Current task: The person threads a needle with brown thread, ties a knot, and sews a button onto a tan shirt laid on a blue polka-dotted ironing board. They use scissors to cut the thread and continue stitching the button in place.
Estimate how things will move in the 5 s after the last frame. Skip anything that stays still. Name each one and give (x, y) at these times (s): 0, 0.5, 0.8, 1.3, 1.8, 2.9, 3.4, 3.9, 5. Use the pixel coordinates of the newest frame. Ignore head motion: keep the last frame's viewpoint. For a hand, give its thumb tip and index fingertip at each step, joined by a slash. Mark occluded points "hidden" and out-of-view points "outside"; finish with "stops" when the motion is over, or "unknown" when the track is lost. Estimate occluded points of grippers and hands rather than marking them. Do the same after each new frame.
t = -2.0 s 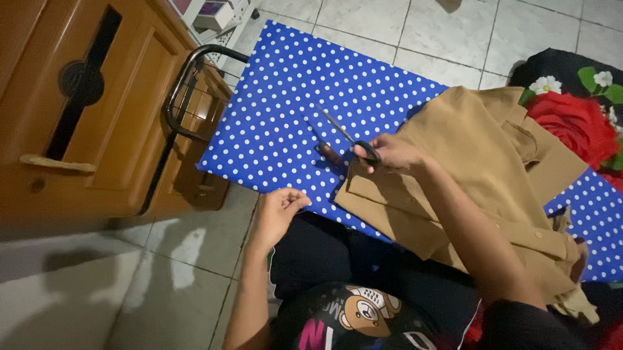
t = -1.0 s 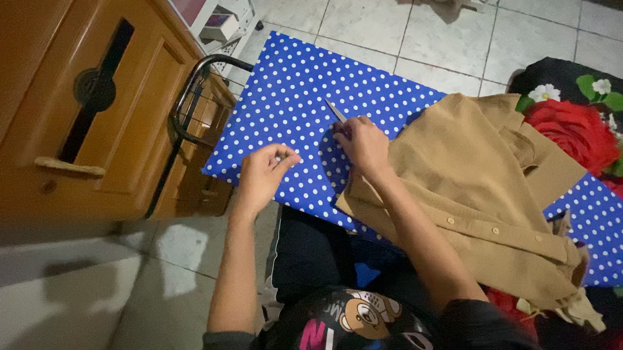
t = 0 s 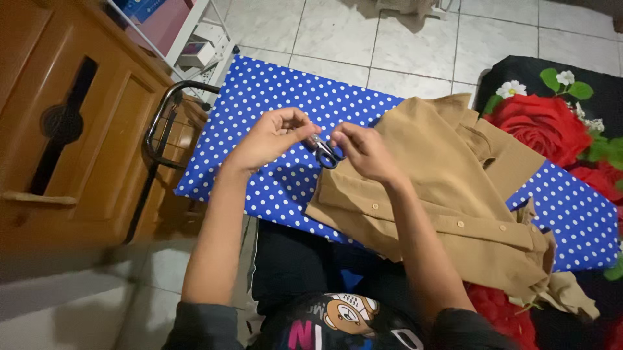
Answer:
needle with brown thread: (324, 131) (297, 119) (294, 130) (275, 139) (273, 146) (327, 169) (368, 178) (401, 189) (464, 223)
left hand: (313, 129)/(314, 131) (293, 119)/(292, 114) (288, 125)/(289, 123) (265, 135)/(261, 135) (260, 143)/(260, 144) (306, 154)/(315, 151) (305, 154)/(311, 151) (305, 160)/(309, 157) (355, 202)/(329, 180)
right hand: (335, 136)/(337, 144) (359, 153)/(378, 138) (308, 150)/(315, 128) (286, 144)/(287, 148) (285, 148)/(288, 152) (347, 185)/(346, 191) (432, 204)/(426, 213) (500, 223)/(495, 236) (579, 251)/(573, 250)

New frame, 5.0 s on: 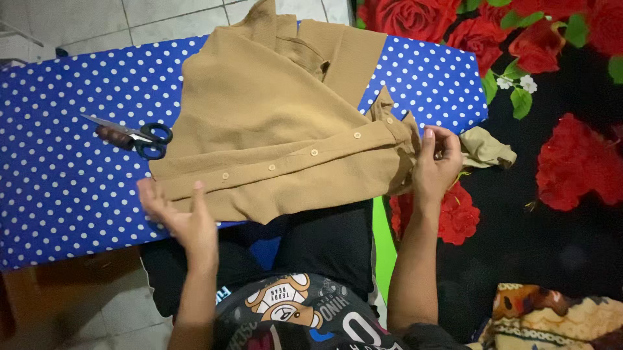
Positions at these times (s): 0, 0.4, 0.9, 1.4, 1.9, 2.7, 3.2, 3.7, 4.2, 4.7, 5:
needle with brown thread: (311, 156) (354, 151) (358, 153) (316, 169) (269, 161) (271, 154) (268, 159) (266, 170) (272, 156) (265, 132) (265, 131)
left hand: (198, 187)/(146, 181) (290, 170)/(284, 153) (315, 165)/(312, 151) (281, 207)/(280, 200) (224, 189)/(213, 185) (221, 166)/(217, 170) (213, 189)/(210, 191) (201, 222)/(199, 221) (203, 221)/(195, 221) (213, 161)/(204, 149) (217, 154)/(209, 147)
right hand: (429, 128)/(426, 129) (420, 147)/(422, 143) (402, 145)/(408, 145) (357, 142)/(361, 140) (317, 128)/(318, 126) (323, 133)/(324, 133) (323, 125)/(325, 126) (330, 113)/(330, 115) (336, 96)/(336, 98) (313, 102)/(316, 102) (309, 108)/(312, 108)

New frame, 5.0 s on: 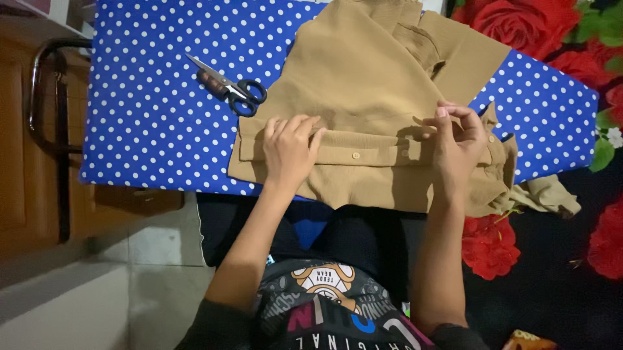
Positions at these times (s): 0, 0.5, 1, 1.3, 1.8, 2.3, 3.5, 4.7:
needle with brown thread: (383, 120) (380, 119) (379, 120) (387, 130) (370, 159) (348, 158) (310, 180) (340, 204)
left hand: (323, 130)/(315, 119) (318, 131)/(316, 123) (316, 129)/(313, 127) (307, 150)/(304, 145) (316, 202)/(318, 196) (297, 191)/(295, 186) (298, 197)/(294, 193) (323, 208)/(336, 201)
right hand: (442, 108)/(443, 109) (442, 111)/(442, 114) (440, 112)/(439, 113) (469, 116)/(467, 117) (419, 120)/(418, 121) (395, 133)/(416, 113) (318, 163)/(321, 156) (344, 207)/(343, 203)

